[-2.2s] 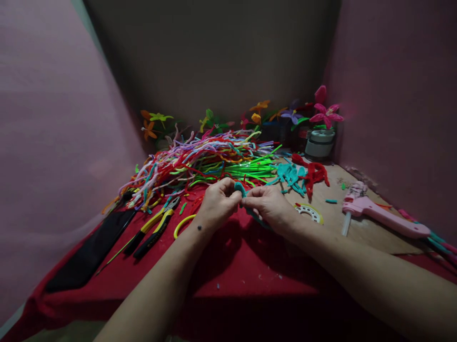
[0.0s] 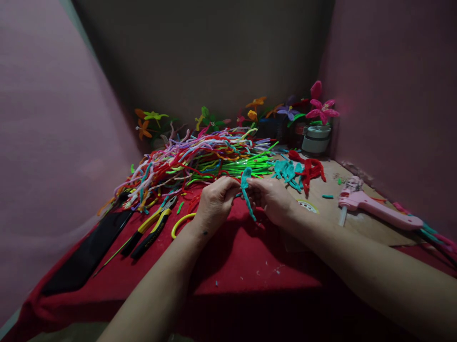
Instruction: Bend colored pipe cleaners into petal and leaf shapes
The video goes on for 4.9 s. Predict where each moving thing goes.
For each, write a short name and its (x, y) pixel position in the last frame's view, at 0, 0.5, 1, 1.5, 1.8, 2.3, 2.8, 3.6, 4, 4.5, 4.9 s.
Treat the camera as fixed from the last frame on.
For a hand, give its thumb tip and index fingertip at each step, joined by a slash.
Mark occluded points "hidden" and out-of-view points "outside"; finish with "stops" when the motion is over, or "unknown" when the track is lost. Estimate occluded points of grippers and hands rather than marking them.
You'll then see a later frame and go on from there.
teal pipe cleaner leaf with stem: (244, 187) (244, 187) (245, 191) (246, 192) (247, 190) (246, 187) (246, 200) (243, 195) stops
left hand: (240, 190)/(243, 192) (240, 190)/(240, 192) (245, 191)/(240, 194) (247, 192)/(241, 195) (245, 187)/(245, 193) (247, 192)/(243, 200) (252, 195)/(243, 206) (247, 193)/(241, 201) (245, 193)/(237, 201) (250, 196)/(240, 206) (246, 196)/(237, 207)
right hand: (246, 182)/(251, 193) (245, 182)/(247, 187) (242, 185)/(243, 190) (243, 185)/(246, 190) (244, 183)/(249, 189) (244, 185)/(253, 194) (249, 179)/(249, 188) (247, 173)/(245, 185) (241, 181)/(247, 192) (245, 184)/(250, 195) (244, 179)/(248, 193)

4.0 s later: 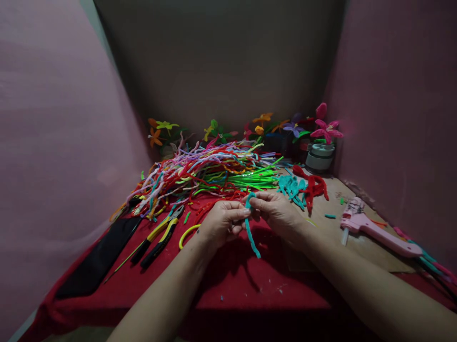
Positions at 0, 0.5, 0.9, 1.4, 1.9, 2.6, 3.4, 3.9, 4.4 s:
teal pipe cleaner leaf with stem: (248, 211) (251, 213) (249, 211) (251, 210) (244, 202) (235, 197) (251, 203) stops
scissors with yellow and orange handles: (190, 233) (190, 233) (190, 233) (190, 233) (190, 233) (190, 233) (190, 233) (214, 230) (199, 229)
left hand: (252, 211)/(245, 218) (257, 214)/(247, 223) (253, 214)/(245, 223) (256, 209)/(249, 220) (248, 203)/(245, 208) (242, 196)/(236, 198) (252, 208)/(251, 210) (209, 235)/(206, 235) (197, 238)/(199, 227)
right hand: (250, 200)/(255, 210) (253, 201)/(257, 212) (252, 197)/(255, 211) (252, 195)/(253, 209) (243, 210)/(246, 216) (237, 227)/(239, 228) (250, 203)/(254, 205) (252, 202)/(260, 208) (252, 204)/(258, 206)

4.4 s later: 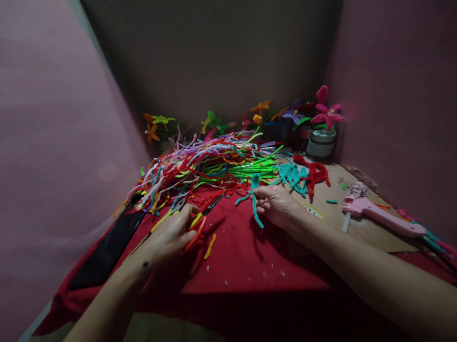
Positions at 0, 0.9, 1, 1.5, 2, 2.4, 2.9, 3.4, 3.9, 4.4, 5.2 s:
teal pipe cleaner leaf with stem: (254, 192) (249, 196) (249, 196) (248, 200) (247, 197) (257, 194) (253, 199) (265, 155) (288, 167) hidden hidden
scissors with yellow and orange handles: (201, 220) (236, 213) (236, 213) (222, 213) (214, 208) stops
left hand: (199, 229)/(201, 219) (228, 221)/(233, 206) (228, 218)/(231, 207) (213, 217)/(214, 219) (249, 206)/(248, 210) (257, 211)/(252, 223) (253, 220)/(246, 226) (264, 176)/(259, 182) (283, 181)/(280, 189) (279, 176)/(275, 181) (289, 176)/(283, 187)
right hand: (252, 193)/(258, 195) (251, 202)/(259, 199) (251, 202)/(259, 200) (249, 202)/(253, 203) (246, 196)/(252, 200) (249, 196)/(255, 201) (247, 197)/(256, 202) (243, 226)/(246, 237) (240, 260)/(238, 261) stops

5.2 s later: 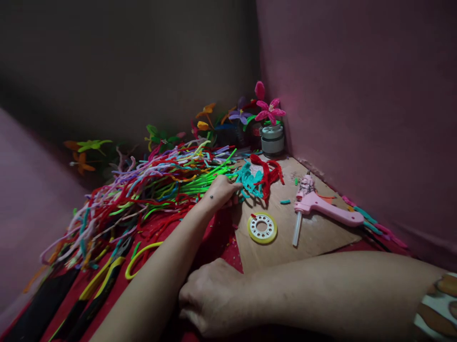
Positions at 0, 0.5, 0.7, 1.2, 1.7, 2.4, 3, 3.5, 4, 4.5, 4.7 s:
bunch of teal pipe cleaner leaves: (249, 181) (246, 180) (245, 179) (241, 176) (240, 176) (241, 180) (243, 182) stops
left hand: (243, 185)/(237, 199) (237, 187)/(234, 195) (238, 184)/(234, 194) (234, 182)/(228, 192) (230, 185)/(225, 193) (233, 187)/(227, 198) (230, 185)/(224, 193) (242, 185)/(247, 185) (231, 167)/(232, 169) (238, 185)/(229, 194) (238, 184)/(232, 192)

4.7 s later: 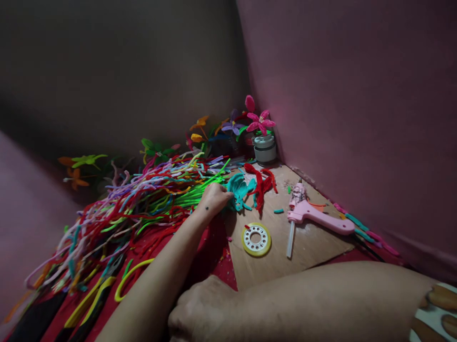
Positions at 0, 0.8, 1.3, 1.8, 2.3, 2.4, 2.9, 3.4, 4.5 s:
bunch of teal pipe cleaner leaves: (240, 191) (246, 186) (247, 181) (248, 182) (247, 189) (247, 189) (246, 189) (247, 187) hidden
left hand: (233, 194)/(227, 203) (241, 188)/(241, 186) (258, 195)/(248, 191) (256, 194)/(253, 197) (240, 191)/(242, 195) (243, 197)/(246, 201) (227, 189)/(229, 194) (237, 197)/(234, 204) unknown

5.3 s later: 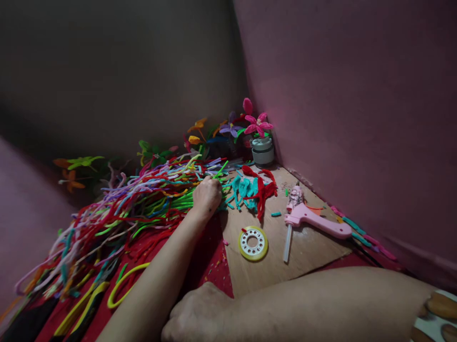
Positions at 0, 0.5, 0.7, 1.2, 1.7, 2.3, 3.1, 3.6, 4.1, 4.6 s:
short teal pipe cleaner: (208, 218) (208, 218) (208, 218) (208, 218) (188, 226) (138, 243) (42, 332) (77, 284) (84, 314) outside
long teal pipe cleaner: hidden hidden hidden hidden hidden hidden hidden (83, 256) (77, 275) (133, 247)
left hand: (219, 186)/(220, 188) (222, 198)/(222, 201) (221, 202)/(223, 204) (209, 196)/(210, 198) (194, 224)/(196, 228) (184, 234)/(188, 232) (113, 264)/(123, 259) (76, 274)/(83, 275) (83, 277)/(82, 282) (121, 279)/(129, 271)
right hand: outside outside outside outside outside outside (172, 231)/(173, 236) (177, 213)/(176, 214) (176, 228)/(179, 230) (165, 239)/(171, 233)

